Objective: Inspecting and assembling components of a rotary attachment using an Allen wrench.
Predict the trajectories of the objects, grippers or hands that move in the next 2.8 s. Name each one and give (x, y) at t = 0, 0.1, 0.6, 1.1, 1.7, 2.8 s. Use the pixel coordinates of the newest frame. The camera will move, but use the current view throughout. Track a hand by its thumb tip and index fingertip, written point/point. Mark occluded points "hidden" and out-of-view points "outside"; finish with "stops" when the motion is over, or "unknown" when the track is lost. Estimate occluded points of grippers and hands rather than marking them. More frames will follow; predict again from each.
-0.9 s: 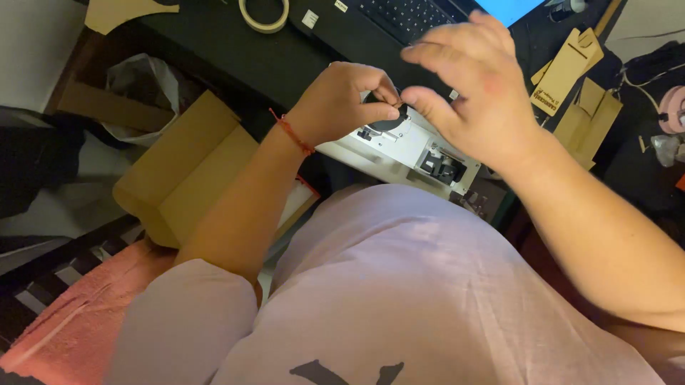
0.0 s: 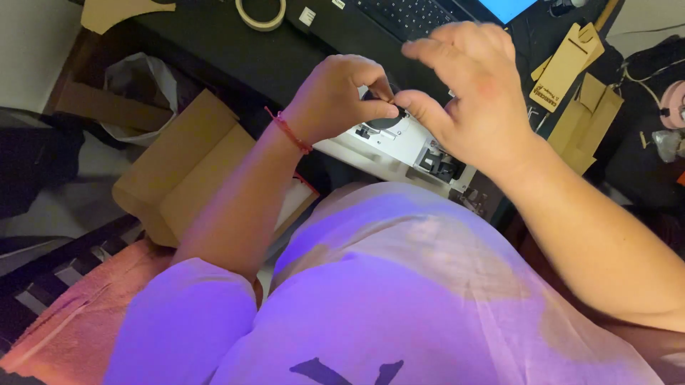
small black metal part: (390, 101) (387, 100) (390, 97) (384, 94) (395, 99) (422, 129)
silver Allen wrench: hidden hidden (402, 91) (399, 91) (409, 94) (467, 142)
left hand: (394, 112)/(383, 105) (398, 111)/(380, 106) (395, 110)/(381, 111) (402, 104)/(370, 98) (395, 109)/(386, 110) (426, 141)/(428, 123)
right hand: (398, 98)/(408, 49) (389, 102)/(407, 72) (389, 105)/(391, 77) (402, 94)/(399, 94) (424, 85)/(409, 59) (488, 162)/(483, 148)

